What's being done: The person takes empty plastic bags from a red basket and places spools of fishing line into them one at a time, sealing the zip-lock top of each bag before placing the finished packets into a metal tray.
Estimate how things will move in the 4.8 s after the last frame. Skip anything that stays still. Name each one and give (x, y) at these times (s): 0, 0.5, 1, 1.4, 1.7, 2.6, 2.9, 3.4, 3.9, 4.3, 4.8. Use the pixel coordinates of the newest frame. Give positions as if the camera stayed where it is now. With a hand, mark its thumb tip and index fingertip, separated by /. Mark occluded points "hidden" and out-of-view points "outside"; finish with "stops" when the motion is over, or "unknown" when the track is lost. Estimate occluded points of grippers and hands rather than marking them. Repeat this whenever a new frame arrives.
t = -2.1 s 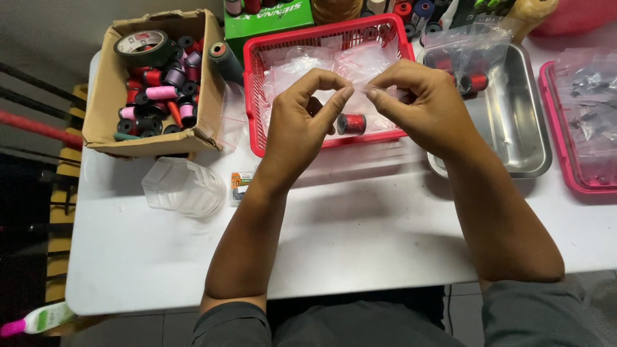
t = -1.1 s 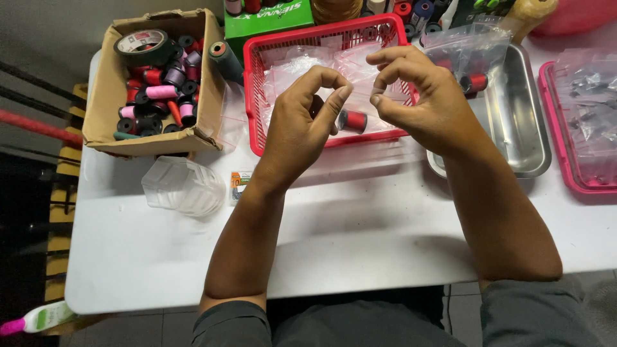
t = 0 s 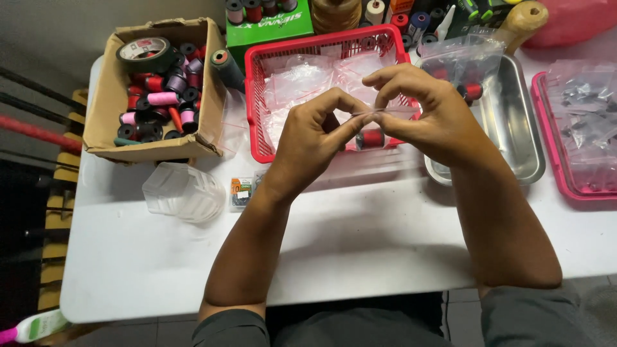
clear zip bag with red spool: (373, 128) (360, 125) (359, 121) (362, 125) (376, 142) (488, 44) (478, 64) (443, 104) (444, 102) (437, 103) (440, 97)
left hand: (373, 119)/(365, 121) (353, 111)/(344, 116) (347, 106)/(338, 111) (356, 114)/(347, 117) (376, 130)/(369, 130) (332, 100)/(334, 101) (333, 102)/(333, 104) (339, 111)/(341, 110) (323, 106)/(323, 103) (312, 107)/(312, 102) (305, 105)/(306, 98)
right hand: (372, 121)/(379, 112) (379, 113)/(384, 109) (389, 105)/(393, 100) (387, 115)/(388, 101) (367, 137)/(381, 143) (524, 14)/(510, 33) (498, 42)/(491, 52) (453, 94)/(439, 81) (455, 100)/(462, 106) (439, 116)/(439, 110) (444, 104)/(448, 108)

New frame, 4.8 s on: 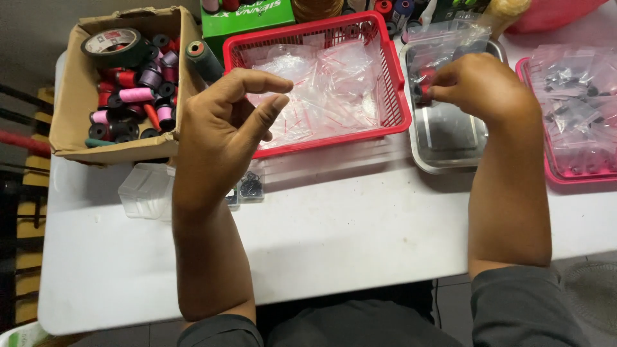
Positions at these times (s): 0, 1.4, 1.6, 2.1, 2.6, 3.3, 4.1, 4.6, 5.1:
purple line spool: (150, 78) (150, 78) (150, 78) (185, 86) (232, 97) (333, 171) stops
clear zip bag: hidden hidden hidden hidden hidden hidden (338, 104) (341, 75) (298, 79)
left hand: (285, 97)/(286, 89) (120, 75)/(123, 78) (120, 80)/(117, 81) (142, 67)/(146, 67) (240, 110)/(227, 112) (330, 180)/(334, 179) (265, 86)/(255, 67) (318, 88)/(315, 71) (292, 75)/(282, 98)
right hand: (429, 92)/(434, 96) (500, 94)/(502, 75) (495, 93)/(497, 76) (493, 95)/(493, 76) (494, 88)/(493, 71) (458, 84)/(464, 68) (323, 110)/(326, 111) (364, 53)/(334, 53) (298, 121)/(301, 77)

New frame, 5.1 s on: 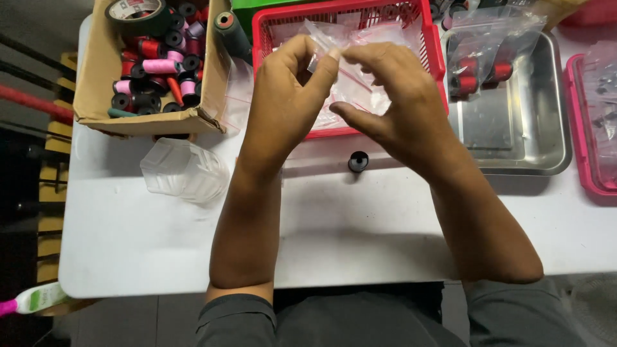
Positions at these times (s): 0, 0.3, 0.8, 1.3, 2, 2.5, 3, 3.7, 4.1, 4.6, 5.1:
clear zip bag: (339, 60) (341, 56) (393, 37) (391, 48) (399, 60) (371, 73) (380, 56) (397, 56) (368, 79) (371, 100) (383, 100)
left hand: (335, 54)/(320, 79) (300, 38)/(291, 63) (262, 49)/(255, 61) (239, 105)/(239, 113) (232, 126)/(245, 128) (385, 119)/(361, 37) (380, 84)/(374, 23) (376, 77)/(373, 55) (362, 60)/(392, 55) (377, 81)/(390, 52) (387, 79)/(382, 77)
right hand: (333, 105)/(343, 57) (377, 57)/(377, 57) (434, 35)/(430, 29) (463, 30)/(446, 39) (431, 50)/(432, 57) (395, 56)/(420, 92) (407, 60)/(424, 33) (432, 40)/(452, 40) (385, 76)/(389, 76) (405, 118)/(396, 87) (389, 109)/(385, 81)

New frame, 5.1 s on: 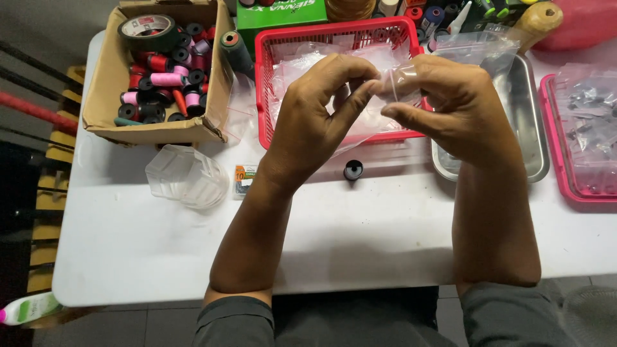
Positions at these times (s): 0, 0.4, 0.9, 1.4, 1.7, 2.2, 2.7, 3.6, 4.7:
purple line spool: (353, 171) (353, 171) (353, 171) (353, 171) (353, 171) (353, 171) (353, 171) hidden (411, 57)
clear zip bag: (376, 106) (360, 108) (353, 91) (356, 73) (359, 75) (363, 68) (375, 78) (287, 72) (326, 113)
left hand: (380, 86)/(376, 85) (364, 78)/(352, 83) (334, 67)/(321, 61) (330, 52)/(310, 20) (323, 52)/(321, 65) (309, 45)/(313, 52) (399, 110)/(363, 22) (290, 67)/(306, 24) (315, 69)/(383, 93)
right hand: (381, 115)/(378, 91) (394, 125)/(366, 113) (404, 122)/(374, 87) (405, 97)/(383, 80) (406, 100)/(376, 88) (414, 77)/(397, 50) (376, 98)/(367, 96) (342, 177)/(347, 164) (402, 76)/(413, 46)

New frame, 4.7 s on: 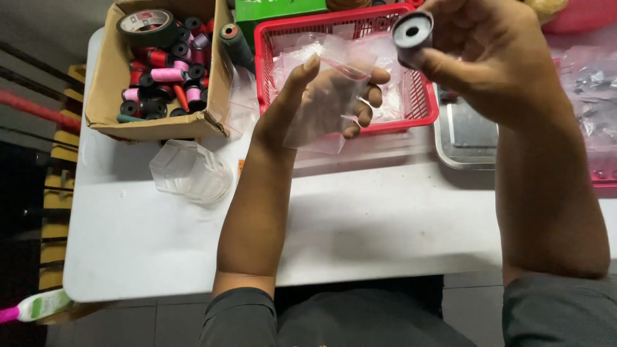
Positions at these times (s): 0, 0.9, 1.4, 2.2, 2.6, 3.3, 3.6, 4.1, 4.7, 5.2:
purple line spool: (414, 40) (357, 54) (356, 67) (381, 82) (377, 77) (370, 102) (373, 96) (384, 90) (359, 67) (351, 60)
clear zip bag: (328, 101) (335, 96) (338, 95) (366, 101) (374, 85) (381, 79) (373, 67) (378, 65) (364, 52) (356, 49)
left hand: (316, 56)/(385, 80) (326, 41)/(387, 63) (330, 36)/(374, 73) (359, 57)/(401, 77) (382, 91)/(385, 71) (387, 105)/(382, 104) (387, 82)/(380, 81) (379, 72)/(378, 71) (346, 51)/(351, 52) (337, 48)/(351, 45)
right hand: (405, 61)/(415, 30) (360, 68)/(353, 40) (358, 57)/(367, 58) (394, 43)/(401, 47) (394, 44)/(398, 42) (409, 29)/(410, 31) (392, 54)/(397, 42) (401, 40)/(411, 39) (377, 44)/(363, 38) (371, 40)/(355, 33)

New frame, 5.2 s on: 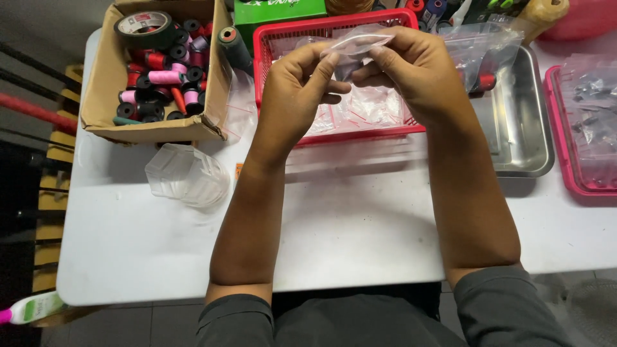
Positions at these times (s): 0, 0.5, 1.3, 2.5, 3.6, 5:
purple line spool: (349, 67) (350, 66) (349, 60) hidden hidden (358, 104)
clear zip bag: (355, 56) (352, 58) (351, 54) (359, 55) (370, 39) (367, 83)
left hand: (335, 54)/(349, 51) (333, 64)/(341, 58) (335, 55)/(347, 58) (340, 53)/(349, 55) (385, 89)/(392, 55) (359, 57)/(361, 68)
right hand: (370, 47)/(354, 39) (371, 50)/(363, 54) (371, 44)/(374, 41) (375, 45)/(382, 47) (384, 39)/(373, 31) (372, 68)/(377, 66)

